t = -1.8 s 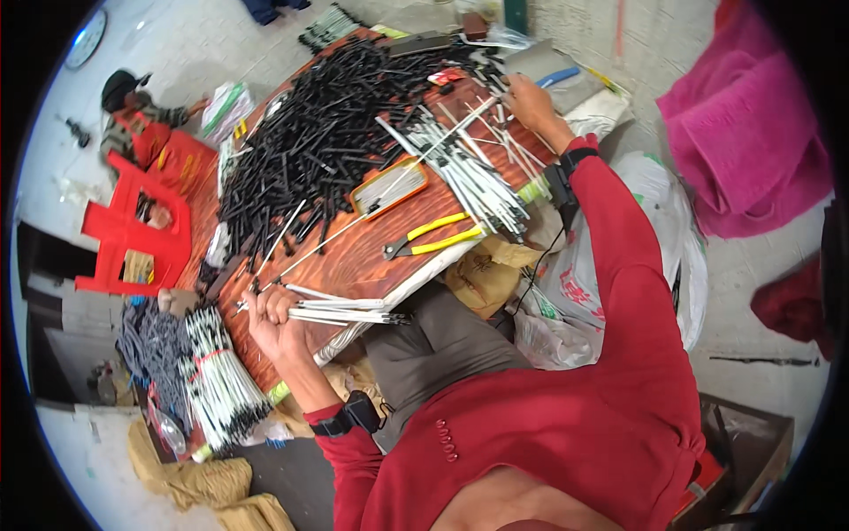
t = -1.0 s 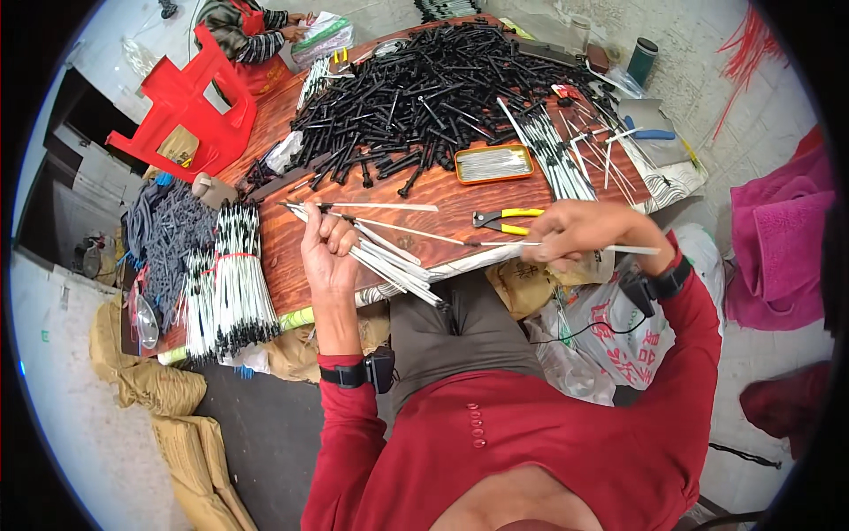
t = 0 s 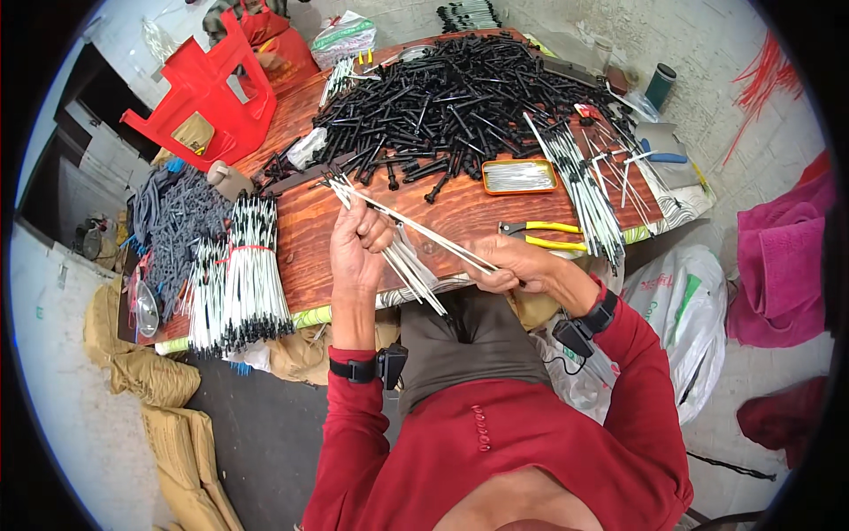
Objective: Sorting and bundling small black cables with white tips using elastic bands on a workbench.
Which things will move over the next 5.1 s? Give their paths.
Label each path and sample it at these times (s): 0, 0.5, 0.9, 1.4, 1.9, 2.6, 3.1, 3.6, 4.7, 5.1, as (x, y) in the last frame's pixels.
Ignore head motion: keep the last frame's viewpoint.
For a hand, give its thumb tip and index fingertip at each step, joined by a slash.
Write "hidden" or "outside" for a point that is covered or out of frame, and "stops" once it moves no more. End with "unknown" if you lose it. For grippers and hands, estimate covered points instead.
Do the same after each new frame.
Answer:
bunch of white rods with black tips: (389, 248) (408, 250) (401, 241) (410, 256) (410, 271) (419, 261) (452, 228) (432, 235) (418, 264) (422, 258)
hinged white rod with black joints: (424, 232) (422, 219) (423, 214) hidden hidden hidden hidden hidden hidden hidden
hinged white rod with black joints: hidden hidden hidden hidden (632, 176) (663, 129) (476, 181) (449, 193) hidden hidden
left hand: (350, 199)/(360, 193) (382, 192)/(386, 181) (381, 197)/(374, 173) (374, 205)/(381, 179) (357, 212)/(369, 196) (368, 205)/(381, 186) (427, 172)/(428, 152) (396, 183)/(399, 157) (364, 197)/(375, 183) (372, 195)/(385, 180)
right hand: (465, 253)/(467, 283) (467, 243)/(480, 251) (461, 254)/(461, 250) (446, 277)/(441, 291) (634, 196)/(640, 202) (671, 160)/(674, 168) (544, 224)/(544, 223) (515, 237)/(517, 235) (658, 188)/(658, 184) (661, 183)/(662, 181)

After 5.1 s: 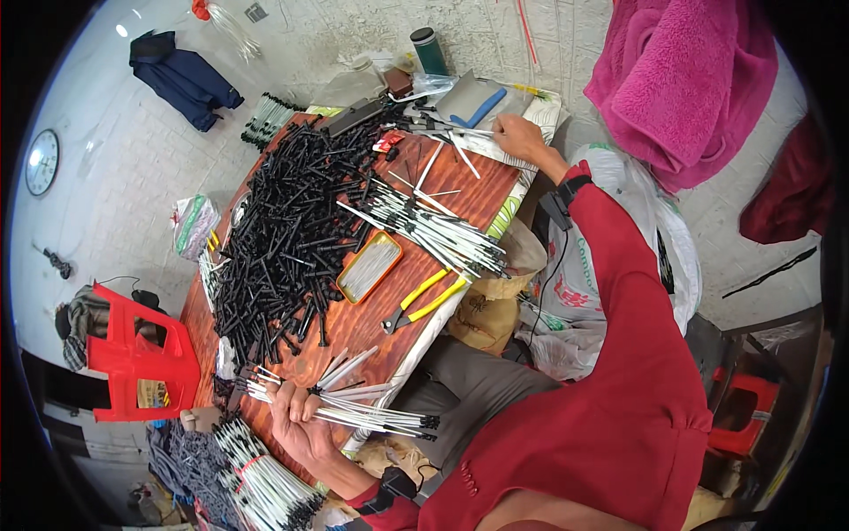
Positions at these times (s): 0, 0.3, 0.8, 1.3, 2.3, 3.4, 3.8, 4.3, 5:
bunch of white rods with black tips: (340, 409) (345, 400) (332, 397) (308, 403) (322, 428) (366, 429) (368, 420) stops
hinged white rod with black joints: (454, 130) (395, 146) (311, 373) (304, 373) (326, 399) hidden hidden hidden hidden
left hand: (272, 396)/(268, 382) (277, 387)/(275, 378) (270, 388)/(273, 366) (258, 397)/(254, 375) (273, 409)/(277, 391) (350, 408)/(364, 395) (352, 400)/(368, 388) (344, 394)/(362, 382) (345, 391)/(352, 379)
right hand: (499, 135)/(499, 131) (459, 158)/(463, 157) (373, 360)/(378, 353) (369, 365)/(375, 354) (387, 400)/(395, 397) (337, 396)/(330, 381) (337, 396)/(338, 387) (330, 388)/(330, 382) (334, 377)/(328, 364)

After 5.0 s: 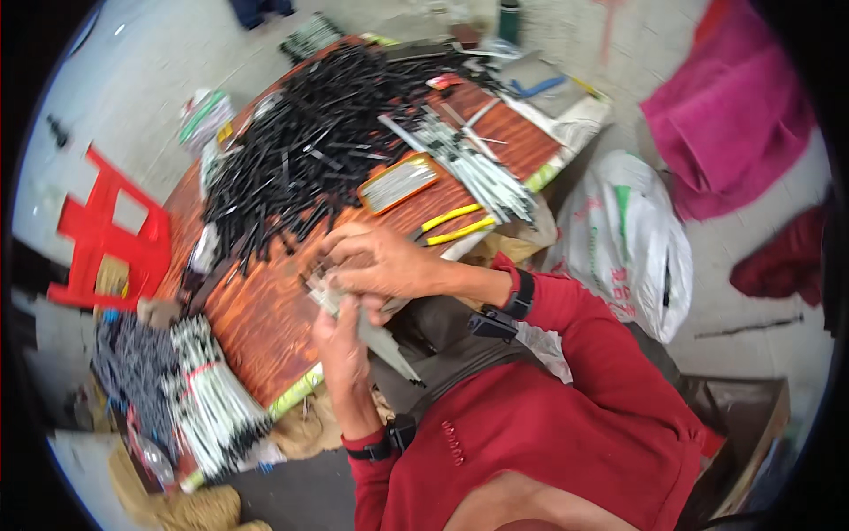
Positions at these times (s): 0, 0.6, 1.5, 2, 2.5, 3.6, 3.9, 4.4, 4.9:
bunch of white rods with black tips: (362, 327) (358, 324) (356, 330) (356, 332) (356, 333) (366, 302) (380, 297) (404, 304) (387, 335)
loose pile of white rods with black tips: (475, 167) (474, 151) (493, 128) (501, 126) stops
hinged white rod with black joints: hidden hidden hidden (463, 113) (469, 76) (372, 262) (391, 269) (435, 276) (406, 308)
left hand: (347, 295)/(356, 285) (324, 298)/(333, 282) (323, 304)/(332, 290) unknown
right hand: (344, 272)/(338, 259) (497, 154)/(502, 146) (506, 146)/(506, 145) (500, 133)/(504, 132) (501, 100)/(506, 96) (408, 257)/(412, 248) (439, 258)/(448, 248) (515, 257)/(524, 245) (489, 310)/(481, 304)

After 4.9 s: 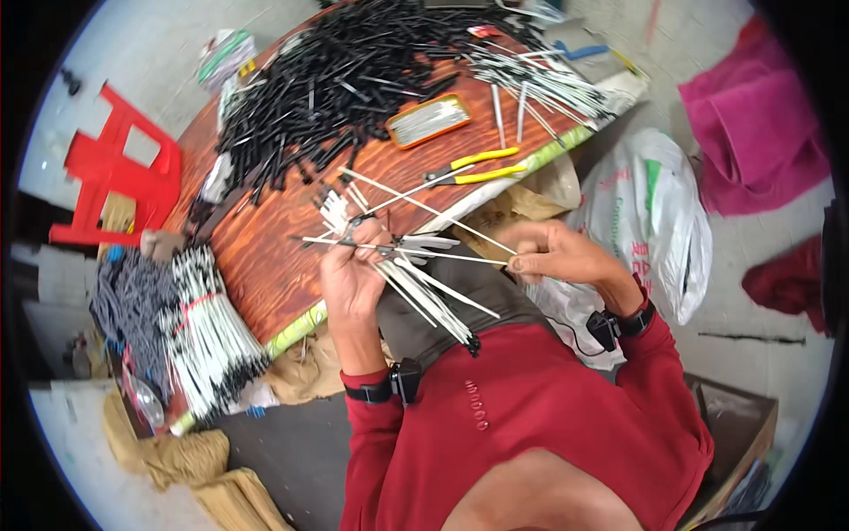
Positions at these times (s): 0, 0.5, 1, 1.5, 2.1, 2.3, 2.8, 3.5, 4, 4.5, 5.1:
bunch of white rods with black tips: (401, 275) (362, 268) (343, 271) (352, 257) (356, 264) (345, 269) (364, 321) (365, 253) (365, 260) stops
hinged white rod with black joints: (424, 247) (380, 249) (391, 175) (354, 220) (366, 228) (365, 242) hidden hidden hidden hidden hidden
left hand: (349, 233)/(346, 213) (313, 239)/(315, 225) (287, 251)/(290, 238) (302, 229)/(302, 211) (305, 238)/(303, 212) (299, 252)/(296, 218) (374, 313)/(382, 286) (364, 224)/(370, 208) (354, 224)/(371, 210) (353, 224)/(366, 210) (346, 223)/(354, 210)
right hand: (511, 258)/(502, 252) (462, 239)/(463, 267) (495, 202)/(480, 209) (451, 231)/(452, 227) (441, 258)/(444, 255) (437, 266)/(438, 270) (427, 287)/(422, 259) (364, 191)/(353, 174) (341, 215)/(331, 204) (343, 220)/(324, 205) (444, 195)/(429, 171)

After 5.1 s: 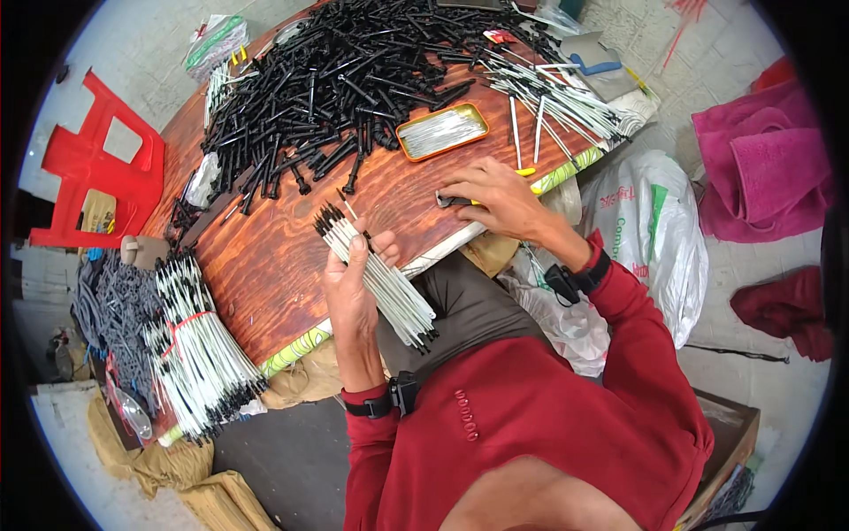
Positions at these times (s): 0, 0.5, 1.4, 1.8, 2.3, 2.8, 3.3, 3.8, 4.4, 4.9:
left hand: (356, 239)/(362, 223) (362, 237)/(368, 220) (362, 233)/(370, 217) (367, 231)/(374, 216) (369, 231)/(376, 216) (373, 233)/(381, 218) (377, 235)/(385, 220) (379, 236)/(389, 223) (370, 233)/(390, 225) (357, 231)/(388, 223)
right hand: (459, 213)/(446, 186) (463, 149)/(460, 144) (407, 147)/(405, 145) (368, 196)/(362, 189) (365, 199)/(360, 195) (365, 203)/(359, 197) (365, 204)/(360, 199) (365, 206)/(362, 201) (361, 209)/(363, 204) (362, 215)/(365, 208)

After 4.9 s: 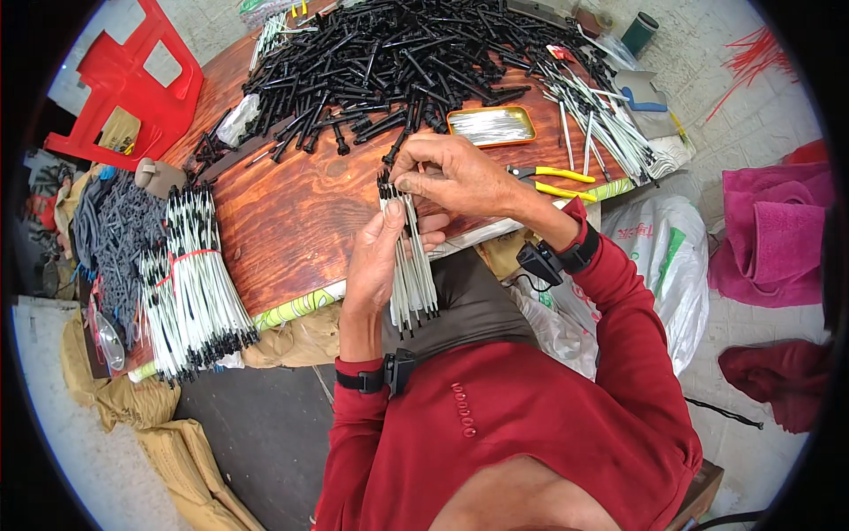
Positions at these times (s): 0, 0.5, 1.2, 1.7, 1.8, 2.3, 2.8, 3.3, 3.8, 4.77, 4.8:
bunch of white rods with black tips: (406, 254) (407, 253) (407, 255) (409, 259) (406, 259) (397, 280) (400, 277) (397, 270) (389, 290) stops
left hand: (392, 201)/(421, 201) (400, 200)/(430, 205) (395, 199)/(424, 205) (416, 219)/(429, 222) (412, 225)/(424, 225) (387, 271)/(407, 246) (392, 261)/(406, 246) (384, 255)/(397, 239) (392, 276)/(404, 278) stops
right hand: (403, 186)/(406, 180) (406, 185)/(406, 175) (397, 180)/(392, 176) (378, 196)/(382, 187) (383, 196)/(384, 186) (433, 249)/(392, 280) (436, 245)/(393, 269) (410, 309)/(394, 297) (396, 327)/(387, 316) (419, 278)/(408, 255) (415, 272)/(404, 249)

